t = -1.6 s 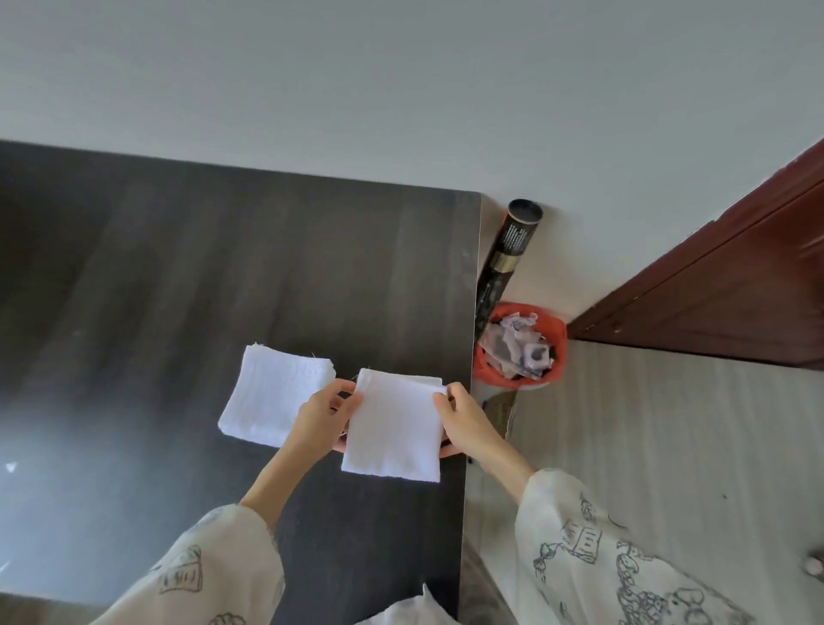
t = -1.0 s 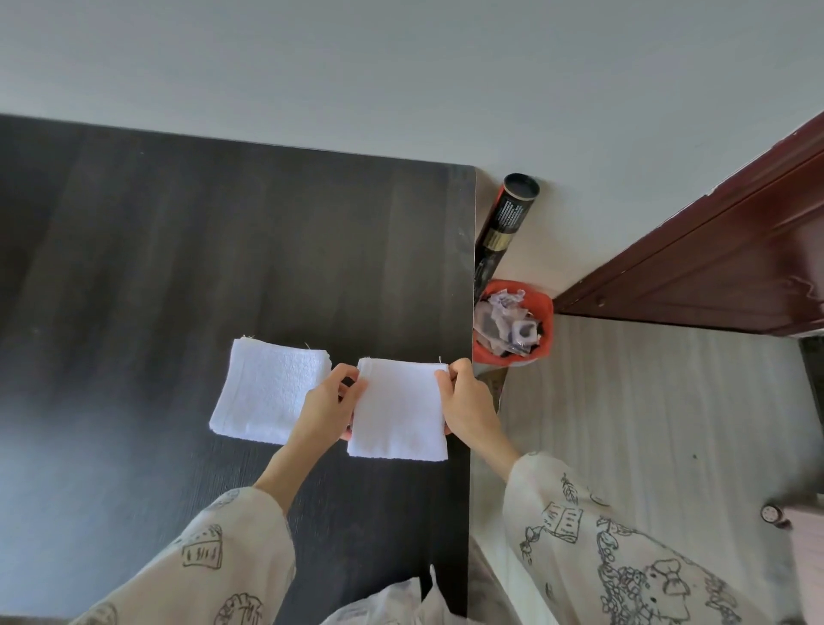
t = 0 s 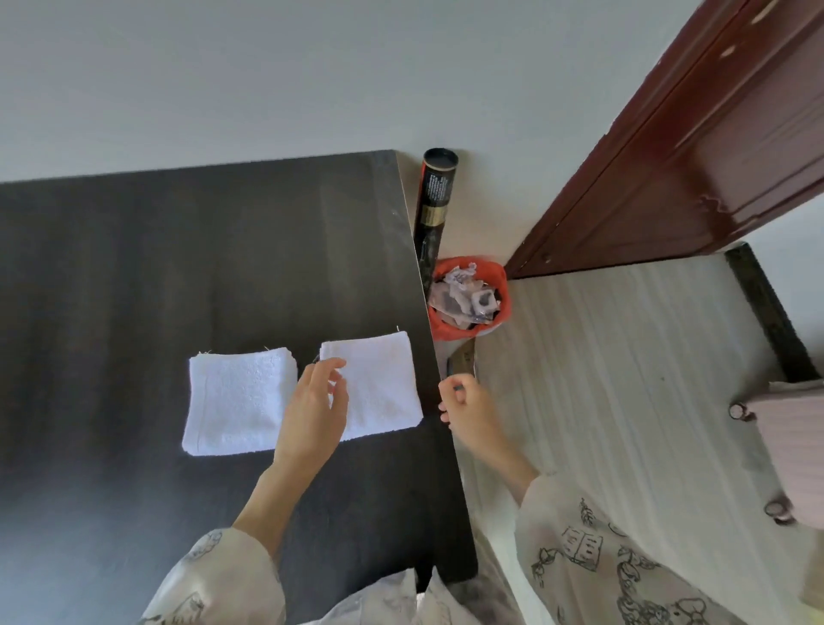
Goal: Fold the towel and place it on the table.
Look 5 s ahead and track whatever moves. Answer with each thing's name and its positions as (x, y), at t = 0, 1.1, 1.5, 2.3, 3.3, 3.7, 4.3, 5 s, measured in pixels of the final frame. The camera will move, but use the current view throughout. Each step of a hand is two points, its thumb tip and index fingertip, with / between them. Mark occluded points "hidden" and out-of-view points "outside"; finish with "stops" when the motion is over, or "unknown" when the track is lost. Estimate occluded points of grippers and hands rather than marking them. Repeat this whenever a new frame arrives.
left hand: (339, 377)/(341, 358) outside outside outside outside outside outside outside
right hand: (440, 380)/(441, 380) outside outside outside outside outside outside outside

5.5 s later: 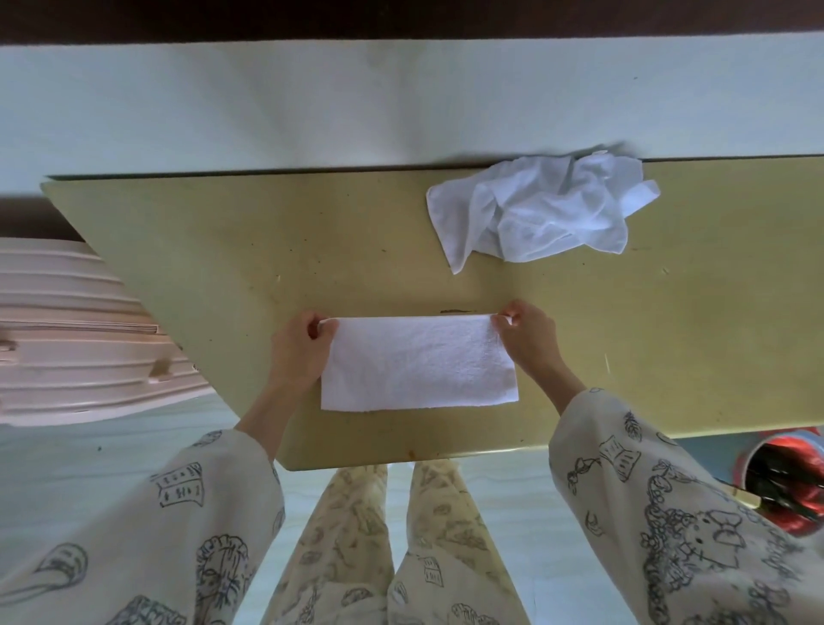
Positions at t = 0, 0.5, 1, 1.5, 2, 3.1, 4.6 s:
white towel with red label: (418, 363) (419, 364) (417, 362) (417, 361) (421, 361) (404, 358) (454, 351)
left hand: (328, 319)/(326, 334) (329, 322)/(328, 331) (331, 320)/(325, 326) (396, 367)/(396, 331) (394, 366)/(391, 327) (331, 336)/(309, 314) (450, 354)/(464, 327)
right hand: (499, 313)/(499, 316) (497, 313)/(502, 315) (498, 312)/(501, 316) (436, 356)/(441, 324) (441, 360)/(450, 318) (392, 364)/(394, 323) (487, 365)/(482, 366)

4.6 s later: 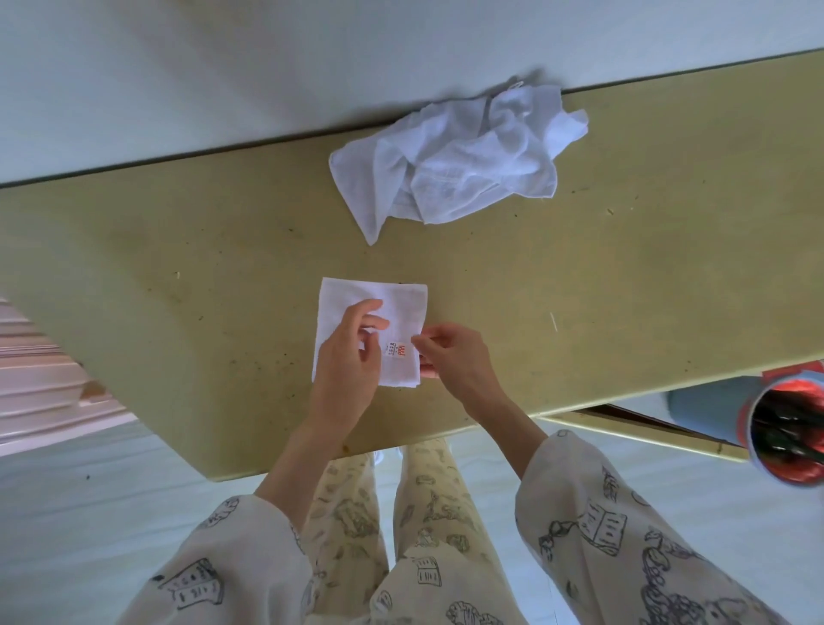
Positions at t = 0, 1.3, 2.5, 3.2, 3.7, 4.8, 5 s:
white towel with red label: (382, 330) (367, 336) (366, 334) (373, 356) (348, 342) hidden hidden
left hand: (370, 333)/(380, 301) (310, 376)/(316, 370) (359, 355)/(351, 297) (383, 319)/(364, 292) (350, 329)/(335, 315) unknown
right hand: (415, 340)/(410, 342) (412, 371)/(415, 360) (382, 344)/(399, 299) (416, 324)/(433, 306) (381, 336)/(393, 322) unknown

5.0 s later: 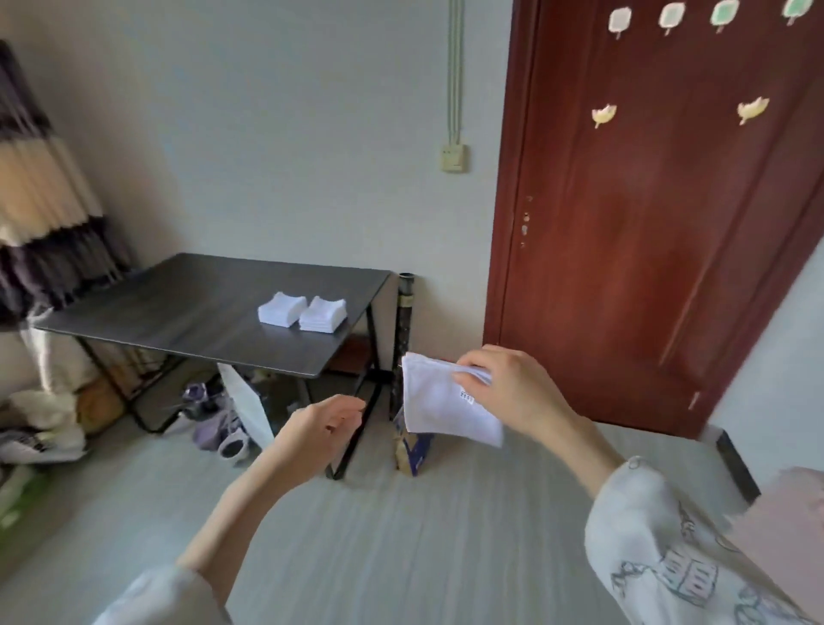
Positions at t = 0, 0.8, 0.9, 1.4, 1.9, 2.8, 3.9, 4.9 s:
white towel with red label: (444, 401) (221, 252) (215, 245) (213, 228) (259, 256) (278, 292) (277, 293) hidden
left hand: (357, 418)/(366, 405) (212, 253)/(212, 250) (207, 244)/(206, 243) (218, 215)/(220, 218) (257, 249)/(260, 253) (276, 289)/(279, 291) (278, 276)/(283, 277) (417, 364)/(423, 364)
right hand: (458, 370)/(454, 373) (237, 244)/(233, 247) (233, 239)/(230, 242) (246, 232)/(250, 241) (282, 260)/(281, 264) (300, 293)/(300, 299) (305, 291)/(306, 296) (406, 401)/(416, 399)

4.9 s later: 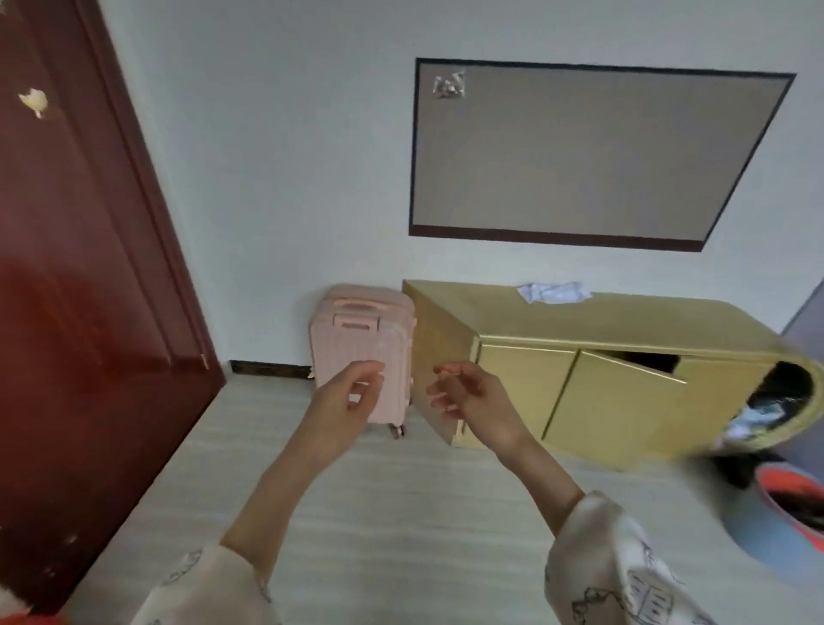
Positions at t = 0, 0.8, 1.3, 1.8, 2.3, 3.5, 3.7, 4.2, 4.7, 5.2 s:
white towel: (556, 292) (556, 292) (556, 292) (556, 292) (551, 284) (545, 258) (547, 285) (542, 318) (537, 328) (537, 330)
left hand: (378, 381)/(388, 369) (532, 260)/(535, 261) (543, 247)/(546, 248) (533, 286)/(530, 287) (541, 273)/(540, 275) (529, 235)/(526, 235) (523, 269)/(524, 268) (516, 305)/(514, 308) (507, 306)/(504, 310) (508, 307)/(505, 309)
right hand: (441, 376)/(432, 374) (566, 261)/(561, 262) (569, 240)/(565, 245) (555, 273)/(552, 277) (548, 279)/(553, 276) (577, 244)/(574, 248) (578, 275)/(575, 277) (570, 305)/(578, 305) (563, 309)/(566, 307) (563, 310)/(564, 313)

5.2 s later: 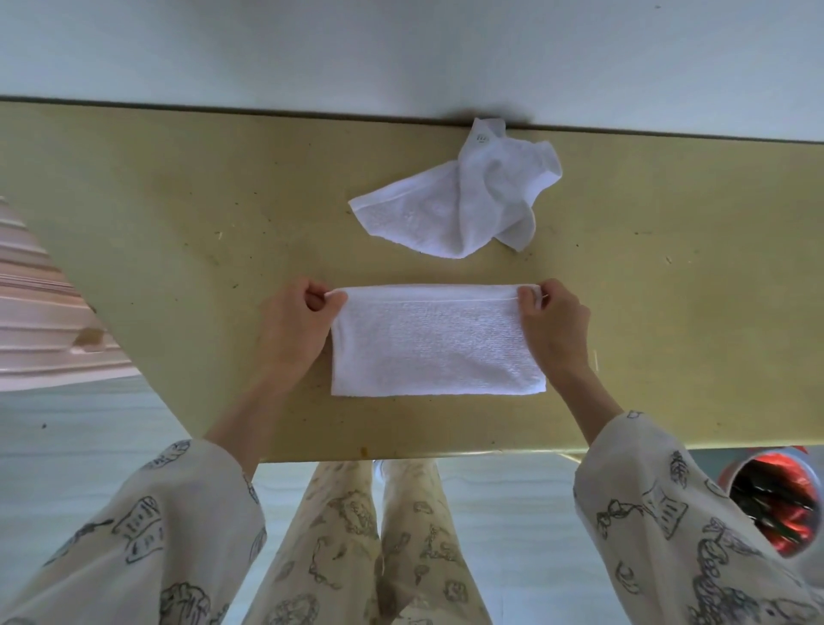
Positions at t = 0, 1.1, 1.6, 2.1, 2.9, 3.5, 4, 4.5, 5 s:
white towel: (435, 340) (440, 342) (441, 339) (436, 339) (437, 342) (442, 339) (488, 339) (490, 335) (498, 340)
left hand: (341, 287)/(328, 294) (423, 284)/(421, 282) (405, 281)/(414, 276) (415, 342)/(413, 301) (352, 322)/(333, 330) (378, 314)/(366, 301) (522, 335)/(509, 308) (540, 341)/(540, 316) (500, 324)/(511, 312)
right hand: (532, 288)/(530, 310) (477, 285)/(477, 286) (489, 274)/(484, 271) (465, 333)/(476, 290) (419, 341)/(428, 298) (422, 339)/(428, 294) (564, 361)/(543, 360) (562, 362)/(541, 361) (546, 354)/(541, 355)

